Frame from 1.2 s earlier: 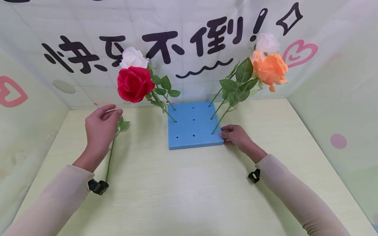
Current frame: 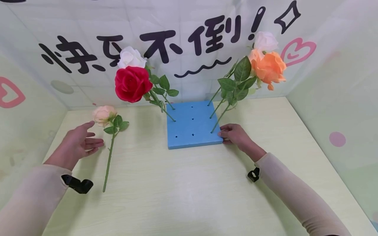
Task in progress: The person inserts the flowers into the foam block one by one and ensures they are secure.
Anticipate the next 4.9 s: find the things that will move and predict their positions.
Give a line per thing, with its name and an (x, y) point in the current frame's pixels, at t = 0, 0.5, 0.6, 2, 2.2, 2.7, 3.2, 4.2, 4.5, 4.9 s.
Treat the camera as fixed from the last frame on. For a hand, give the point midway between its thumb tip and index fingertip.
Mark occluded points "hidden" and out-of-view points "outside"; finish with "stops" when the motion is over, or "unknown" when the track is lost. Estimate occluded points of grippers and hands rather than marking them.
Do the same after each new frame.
pale peach-pink rose with green stem: (114, 133) (114, 133) (114, 133) hidden (115, 133) (110, 121) (104, 114) (93, 114) (99, 115) (110, 119)
left hand: (89, 127) (97, 133) (101, 133) unknown

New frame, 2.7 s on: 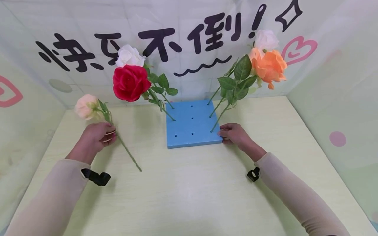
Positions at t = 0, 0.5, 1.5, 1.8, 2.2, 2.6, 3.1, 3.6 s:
pale peach-pink rose with green stem: (108, 120) (102, 113) (90, 113) (96, 114) (107, 118) (122, 117) (131, 113) (144, 108)
left hand: (111, 126) (106, 117) (109, 117) (116, 118) (127, 123) (140, 122) (145, 121) (152, 116)

